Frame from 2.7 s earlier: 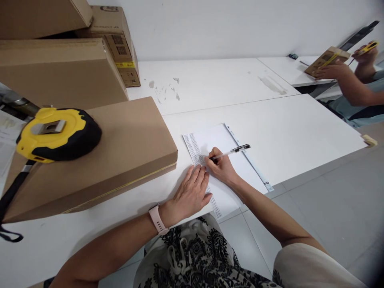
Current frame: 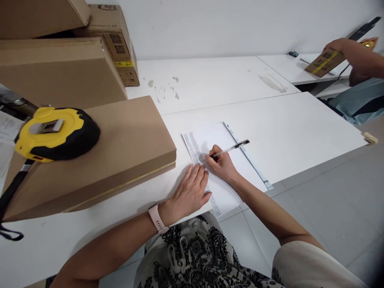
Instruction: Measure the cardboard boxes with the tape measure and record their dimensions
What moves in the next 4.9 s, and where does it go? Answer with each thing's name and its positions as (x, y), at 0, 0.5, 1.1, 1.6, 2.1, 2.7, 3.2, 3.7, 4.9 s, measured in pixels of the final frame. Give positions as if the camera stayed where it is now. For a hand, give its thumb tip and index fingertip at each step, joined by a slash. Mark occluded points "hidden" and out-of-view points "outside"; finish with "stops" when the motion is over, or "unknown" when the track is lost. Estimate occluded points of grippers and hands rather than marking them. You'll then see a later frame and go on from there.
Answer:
yellow and black tape measure: (58, 134) (58, 134) (58, 134) (71, 131) (92, 261) (68, 244) outside outside outside
black and clear pen: (228, 150) (229, 149) (216, 166) (203, 196) stops
left hand: (212, 192)/(207, 172) (212, 192)/(207, 172) (212, 193)/(213, 177) (95, 136)/(28, 104) unknown
right hand: (205, 156)/(212, 159) (205, 156)/(212, 159) (214, 149)/(206, 144) (212, 148)/(207, 141) (207, 167)/(189, 163) (140, 215)/(142, 192) (174, 126)/(175, 119) (154, 132)/(150, 130) (156, 128)/(150, 125)

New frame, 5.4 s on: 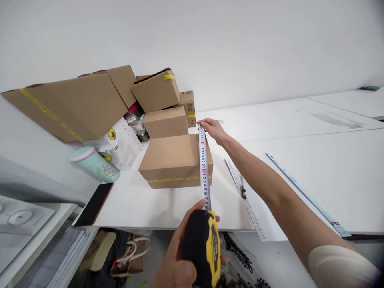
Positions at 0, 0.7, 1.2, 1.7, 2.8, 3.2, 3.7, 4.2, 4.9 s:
yellow and black tape measure: (202, 248) (214, 250) (170, 229) (141, 215) (202, 238) (244, 254) (251, 252) (248, 247) (247, 256)
plain cardboard box with yellow tape stripe: (176, 161) (176, 161) (176, 161) (176, 161) (188, 156) (184, 155) stops
left hand: (181, 270)/(195, 206) (191, 258)/(201, 211) unknown
right hand: (201, 124)/(198, 125) (194, 133)/(196, 137) (191, 134)/(198, 136) (217, 152)/(214, 155) (214, 138)/(215, 130) (218, 122)/(213, 119) (201, 126)/(202, 128) (201, 128)/(203, 129) (208, 120)/(208, 122)

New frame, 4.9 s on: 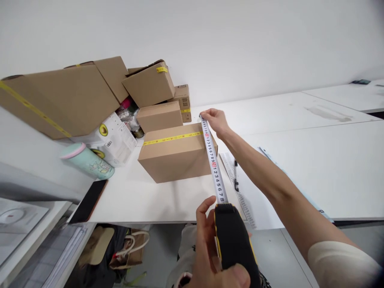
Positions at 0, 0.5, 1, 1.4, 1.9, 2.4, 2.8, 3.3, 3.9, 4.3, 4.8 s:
yellow and black tape measure: (235, 244) (214, 199) (171, 137) (167, 139) stops
black and clear pen: (236, 176) (236, 176) (236, 176) (260, 160) (259, 175) (264, 167) (263, 167) (261, 166) (260, 165) stops
left hand: (239, 276)/(214, 199) (230, 222)/(190, 162) (178, 144)/(171, 123) (217, 168)/(219, 153) (246, 204)/(243, 186) stops
right hand: (201, 114)/(202, 116) (216, 158)/(209, 155) (232, 164)/(235, 164) (249, 154)/(244, 150) (239, 164)/(239, 169) (239, 168)/(246, 171) (240, 173)/(247, 175) stops

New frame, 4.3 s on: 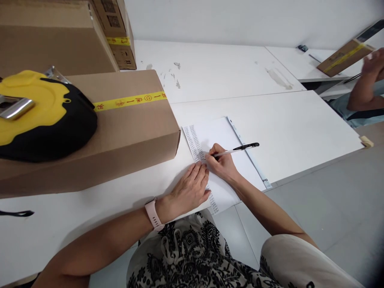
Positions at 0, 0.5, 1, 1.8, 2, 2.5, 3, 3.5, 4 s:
black and clear pen: (233, 150) (233, 150) (234, 150) (233, 150) (235, 150) (236, 150) (235, 150) (240, 154) (221, 173)
left hand: (212, 190)/(208, 169) (211, 190)/(207, 169) (212, 190)/(207, 169) (212, 190)/(208, 170) (212, 190)/(208, 170) (212, 191)/(208, 170) (212, 191)/(208, 170) (211, 191)/(208, 170) (201, 192)/(209, 186)
right hand: (206, 156)/(213, 159) (207, 156)/(213, 158) (207, 155)/(214, 158) (207, 155)/(214, 158) (207, 155)/(214, 157) (208, 155)/(215, 157) (208, 155)/(215, 157) (210, 149)/(214, 151) (216, 144)/(209, 135)

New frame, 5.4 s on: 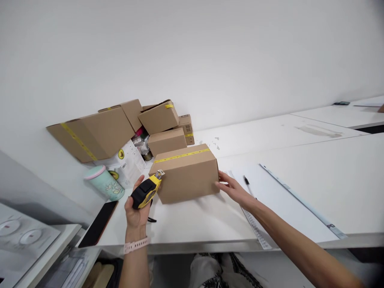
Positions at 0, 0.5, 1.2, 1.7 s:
yellow and black tape measure: (146, 191) (156, 176) (162, 178) (135, 182)
plain cardboard box with yellow tape stripe: (185, 174) (192, 189) stops
left hand: (129, 195)/(143, 177) (145, 169)/(154, 165) (158, 165)/(165, 166) (133, 170)/(140, 173)
right hand: (216, 179)/(212, 169) (220, 159)/(217, 155) (222, 159)/(231, 171) (219, 168)/(227, 176)

